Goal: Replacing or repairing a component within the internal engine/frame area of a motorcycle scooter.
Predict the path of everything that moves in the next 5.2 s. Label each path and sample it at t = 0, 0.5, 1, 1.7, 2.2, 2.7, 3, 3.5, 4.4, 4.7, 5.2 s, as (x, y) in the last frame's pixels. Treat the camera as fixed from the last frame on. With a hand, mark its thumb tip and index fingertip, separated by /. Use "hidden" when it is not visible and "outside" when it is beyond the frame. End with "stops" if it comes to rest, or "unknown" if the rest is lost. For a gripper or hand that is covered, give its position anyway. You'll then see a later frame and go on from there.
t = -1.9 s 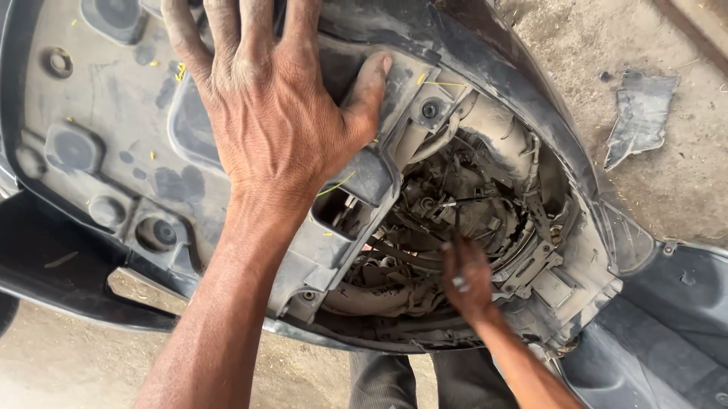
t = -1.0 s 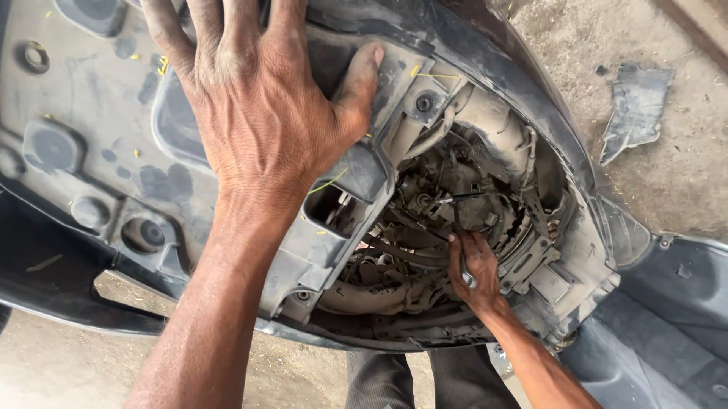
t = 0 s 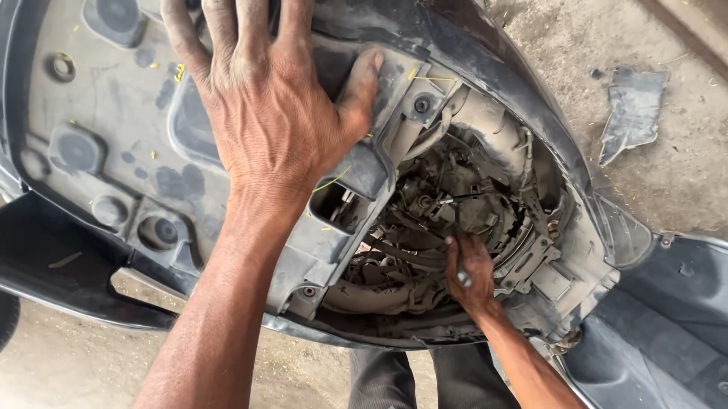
long steel ring spanner: (460, 241) (453, 246) (468, 227) (475, 225) (531, 295) (583, 310) (609, 275) stops
left hand: (368, 60)/outside (366, 65)/outside (374, 54)/outside (369, 56)/outside (386, 64)/outside (422, 82)/outside (462, 184)/(462, 124) (437, 170)/(435, 165) (432, 165)/(419, 155) (423, 167)/(429, 147) (406, 172)/(403, 158)
right hand: (451, 242)/(451, 230) (441, 250)/(442, 236) (465, 216)/(462, 230) (473, 215)/(472, 235) (533, 290)/(524, 282) (593, 318)/(603, 320) (620, 316)/(632, 310) (560, 280)/(581, 276) (473, 232)/(478, 210) (473, 238)/(478, 216) (473, 242)/(479, 218)

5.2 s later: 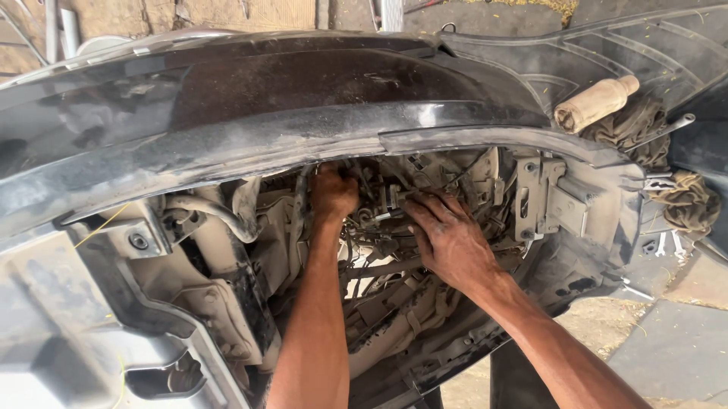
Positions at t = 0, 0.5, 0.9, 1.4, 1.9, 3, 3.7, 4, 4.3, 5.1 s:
left hand: (346, 179)/(336, 168) (356, 164)/(355, 160) (365, 163)/(362, 164) (365, 180)/(356, 182) (363, 181)/(364, 178) (347, 209)/(349, 199) (316, 239)/(316, 202) (336, 381)/(328, 366) (354, 367)/(334, 353) (351, 372)/(334, 357)
right hand: (420, 231)/(407, 202) (479, 206)/(477, 187) (505, 221)/(506, 203) (475, 243)/(469, 228) (418, 287)/(415, 274) (421, 265)/(414, 258) (432, 254)/(439, 248) (437, 254)/(438, 245) (435, 258)/(442, 252) (430, 258)/(420, 217)

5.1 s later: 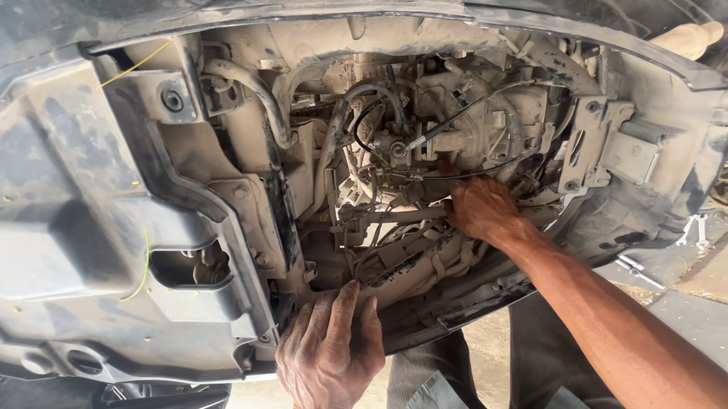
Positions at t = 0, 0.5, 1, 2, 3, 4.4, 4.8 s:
left hand: (367, 299)/(351, 281) (363, 295)/(347, 276) (345, 292)/(329, 271) (399, 168)/(416, 136) (420, 131)/(414, 118) (441, 117)/(426, 112) (438, 123)/(425, 113)
right hand: (452, 207)/(446, 164) (455, 133)/(445, 128) (414, 108)/(434, 107) (438, 116)/(443, 91) (587, 178)/(600, 175) (602, 176)/(611, 175) (608, 176)/(618, 175)

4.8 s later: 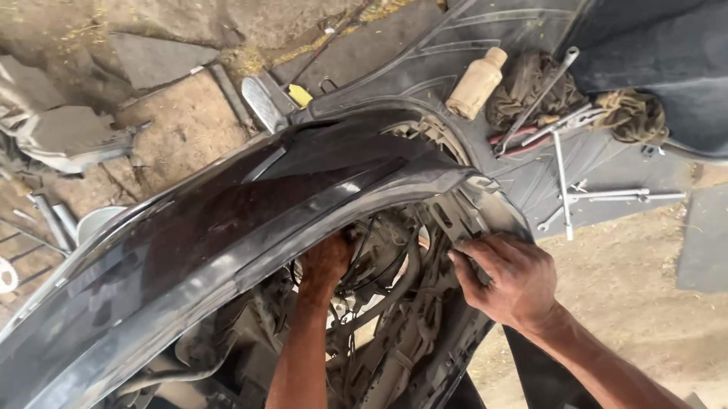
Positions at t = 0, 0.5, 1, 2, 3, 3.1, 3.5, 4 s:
left hand: (351, 230)/(339, 226) (343, 229)/(334, 222) (332, 239)/(323, 232) (281, 235)/(275, 222) (260, 235)/(256, 213) (284, 239)/(280, 215) (335, 263)/(325, 237) outside
right hand: (456, 253)/(464, 248) (457, 251)/(465, 249) (456, 258)/(463, 253) (458, 256)/(464, 251) (465, 261)/(467, 253) (463, 263)/(466, 252) (466, 266)/(469, 261) (459, 276)/(460, 268)

